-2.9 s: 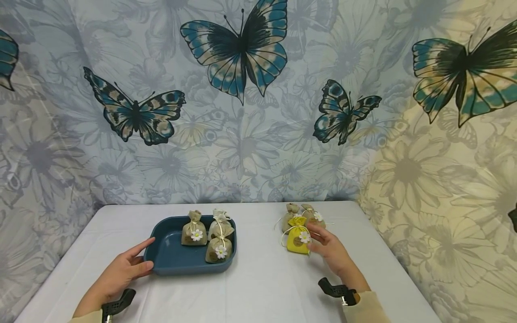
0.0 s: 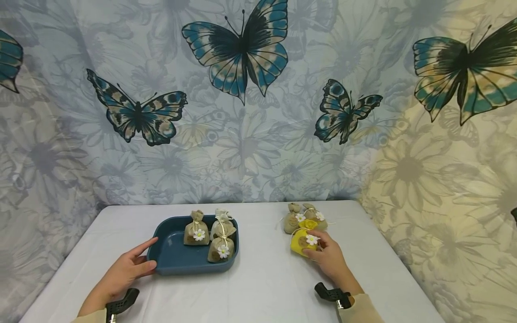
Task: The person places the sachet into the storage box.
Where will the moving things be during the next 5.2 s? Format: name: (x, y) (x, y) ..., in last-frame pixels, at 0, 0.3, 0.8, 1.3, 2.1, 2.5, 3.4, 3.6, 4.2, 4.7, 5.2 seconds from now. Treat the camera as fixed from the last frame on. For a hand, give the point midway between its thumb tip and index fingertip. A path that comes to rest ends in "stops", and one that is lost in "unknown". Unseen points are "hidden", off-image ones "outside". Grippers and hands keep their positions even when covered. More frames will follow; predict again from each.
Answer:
yellow sachet with white flower: (305, 240) (304, 235) (301, 223) (292, 212) (249, 209) (229, 211) (197, 228) (195, 232) (195, 239) (194, 240) (192, 250)
right hand: (312, 241) (311, 235) (309, 224) (301, 211) (257, 210) (237, 212) (205, 230) (202, 235) (203, 241) (202, 243) (201, 252)

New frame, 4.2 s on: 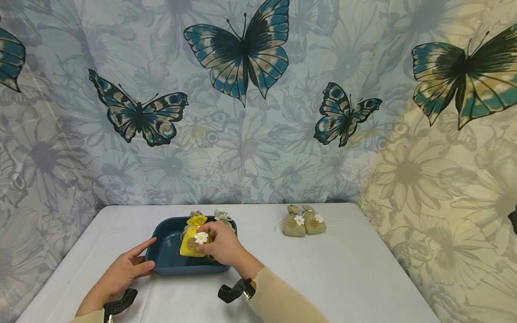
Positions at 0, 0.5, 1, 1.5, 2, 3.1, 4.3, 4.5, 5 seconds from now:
yellow sachet with white flower: (194, 240) (193, 241) (191, 250) stops
beige sachet with white flower: (294, 223) (294, 223) (294, 223) (294, 223) (294, 223) (294, 223) (292, 230) (292, 231) (291, 234)
right hand: (202, 242) (202, 244) (200, 252) (202, 244) (246, 209) (307, 211) (302, 229) (302, 232) (300, 235)

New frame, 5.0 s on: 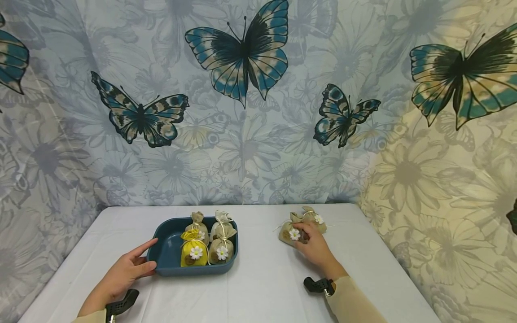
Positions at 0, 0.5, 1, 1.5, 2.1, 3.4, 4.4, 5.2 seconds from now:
beige sachet with white flower: (291, 231) (290, 231) (292, 229) (294, 222) (293, 207) (219, 186) (168, 223) (172, 225)
right hand: (300, 236) (298, 236) (298, 229) (299, 222) (298, 205) (225, 187) (173, 224) (176, 225)

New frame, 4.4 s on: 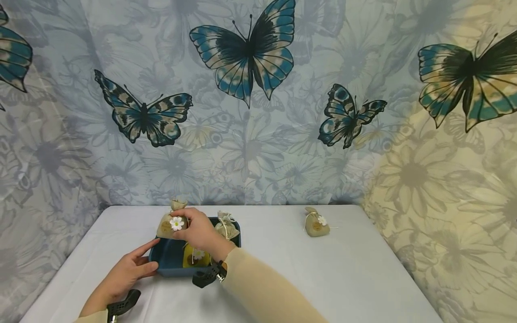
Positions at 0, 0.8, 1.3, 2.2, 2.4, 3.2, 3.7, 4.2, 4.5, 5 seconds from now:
beige sachet with white flower: (171, 223) (175, 225) (175, 226) (176, 233) stops
right hand: (176, 225) (179, 226) (181, 228) (186, 232) (188, 221) (250, 192) (294, 189) (330, 194) (335, 198) (327, 217)

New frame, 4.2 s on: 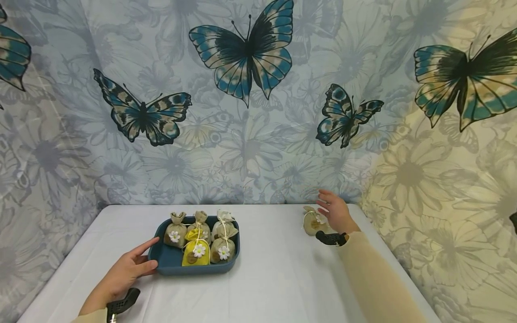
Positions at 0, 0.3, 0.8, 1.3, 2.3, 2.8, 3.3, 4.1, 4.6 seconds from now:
beige sachet with white flower: (314, 223) (314, 223) (314, 223) (313, 222) (312, 224) (311, 230) (307, 231) (286, 242) (273, 237)
right hand: (328, 193) (333, 197) (325, 215) (318, 223) (318, 226) (319, 230) (311, 233) (294, 245) (282, 239)

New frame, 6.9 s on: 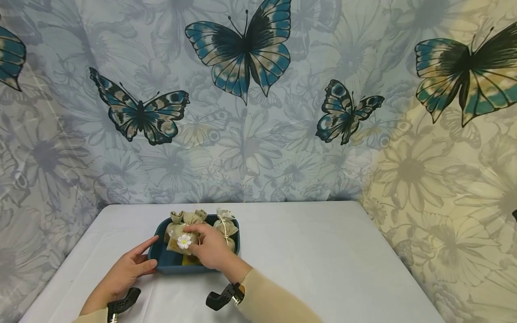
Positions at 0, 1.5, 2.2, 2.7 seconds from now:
beige sachet with white flower: (183, 239) (170, 250) stops
right hand: (190, 239) (180, 245) (211, 224) (225, 222)

